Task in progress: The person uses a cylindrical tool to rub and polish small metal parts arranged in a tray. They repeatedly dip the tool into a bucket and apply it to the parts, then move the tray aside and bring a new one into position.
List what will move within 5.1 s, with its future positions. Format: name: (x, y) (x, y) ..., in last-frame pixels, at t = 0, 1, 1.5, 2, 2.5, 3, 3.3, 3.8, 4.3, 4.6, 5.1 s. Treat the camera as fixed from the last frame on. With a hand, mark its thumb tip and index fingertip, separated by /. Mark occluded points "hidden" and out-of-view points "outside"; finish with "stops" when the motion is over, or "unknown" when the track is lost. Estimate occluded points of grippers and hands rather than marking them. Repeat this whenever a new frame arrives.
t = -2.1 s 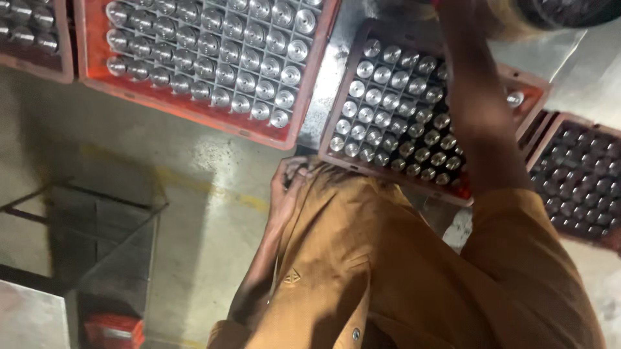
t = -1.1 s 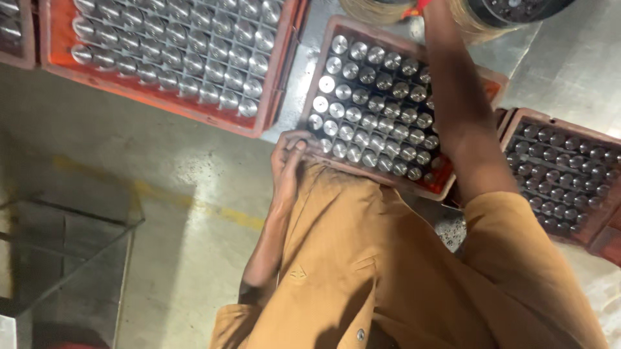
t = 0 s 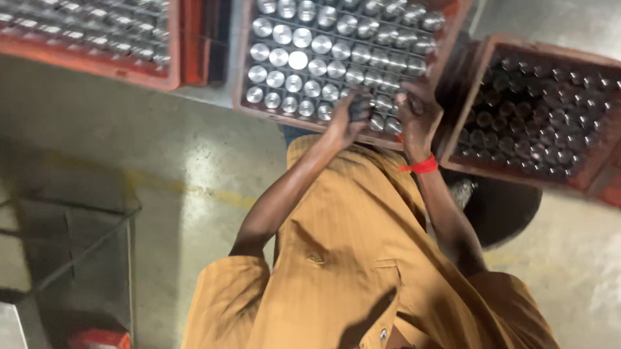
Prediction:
handful of small dark parts: (358, 109) (381, 110) (356, 108) (380, 106) (351, 114) (348, 110) (320, 109) (331, 101) (337, 102) (340, 97) (348, 101)
left hand: (357, 86)/(371, 86) (392, 101)/(398, 91) (362, 93)/(373, 88) (389, 108)/(393, 98) (354, 91)/(362, 99) (357, 100)/(360, 98) (321, 94)/(333, 96) (335, 85)/(347, 86) (334, 86)/(346, 85) (337, 84)/(346, 82) (350, 82)/(360, 84)
right hand: (397, 97)/(402, 88) (389, 121)/(395, 109) (405, 117)/(400, 112) (397, 108)/(397, 102) (407, 97)/(402, 90) (366, 109)/(371, 97) (427, 82)/(423, 70) (421, 83)/(426, 66) (431, 57)/(430, 45) (431, 39)/(423, 27) (395, 72)/(398, 63)

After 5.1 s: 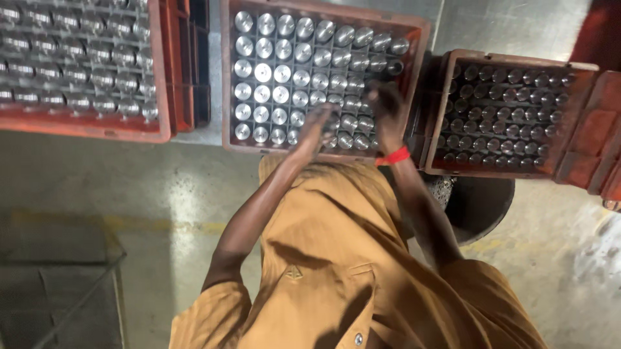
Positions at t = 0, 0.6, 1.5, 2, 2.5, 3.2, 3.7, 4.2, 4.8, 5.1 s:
handful of small dark parts: (329, 123) (298, 115) (305, 114) (326, 114) (292, 129) (304, 118) (322, 116) (319, 123) (304, 128) (311, 116)
left hand: (329, 105)/(339, 106) (292, 96)/(307, 101) (296, 102)/(306, 99) (327, 107)/(331, 95) (291, 113)/(298, 114) (301, 101)/(311, 106) (323, 114)/(327, 104) (320, 105)/(333, 107) (305, 114)/(309, 115) (314, 105)/(318, 103)
right hand: (370, 93)/(372, 84) (399, 52)/(401, 43) (382, 37)/(384, 32) (333, 109)/(335, 99) (372, 71)/(369, 59) (361, 75)/(367, 56) (372, 89)/(372, 78) (365, 91)/(372, 78) (374, 115)/(367, 109) (366, 109)/(364, 104)

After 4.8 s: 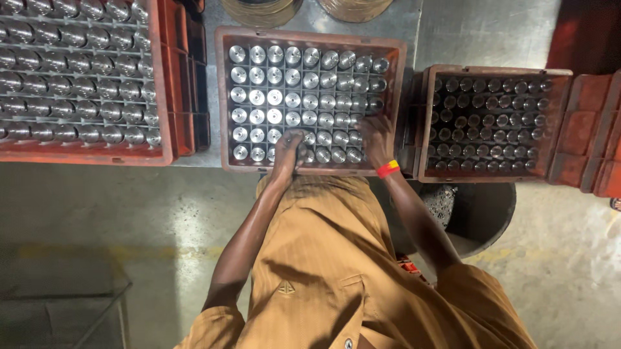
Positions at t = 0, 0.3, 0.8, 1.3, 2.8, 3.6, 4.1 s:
handful of small dark parts: (300, 148) (306, 136) hidden hidden hidden hidden hidden
handful of small black caps: hidden hidden hidden hidden (310, 73) (330, 151) (315, 160)
left hand: (300, 135)/(304, 135) (308, 126)/(311, 124) outside outside (304, 43)/(312, 40) (321, 140)/(328, 139) (301, 148)/(308, 150)
right hand: (365, 131)/(358, 126) (358, 126)/(356, 121) (380, 106)/(382, 94) (375, 111)/(380, 101) (541, 149)/(553, 147) (357, 147)/(353, 142) (363, 150)/(358, 145)

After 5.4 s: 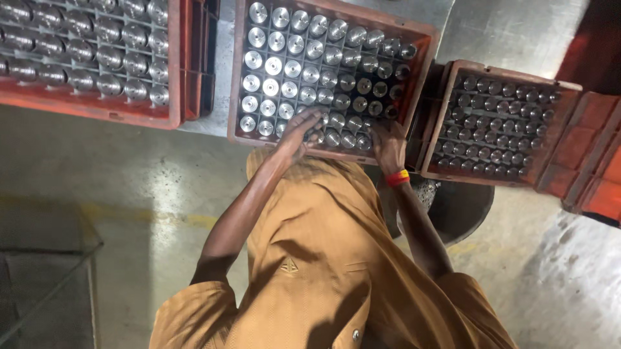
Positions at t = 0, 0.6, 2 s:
handful of small black caps: (312, 131) (311, 124) (319, 107)
left hand: (319, 117)/(326, 110) (321, 107)/(329, 106) (328, 110)/(327, 95)
right hand: (372, 130)/(371, 124) (368, 131)/(368, 126) (322, 117)/(322, 101)

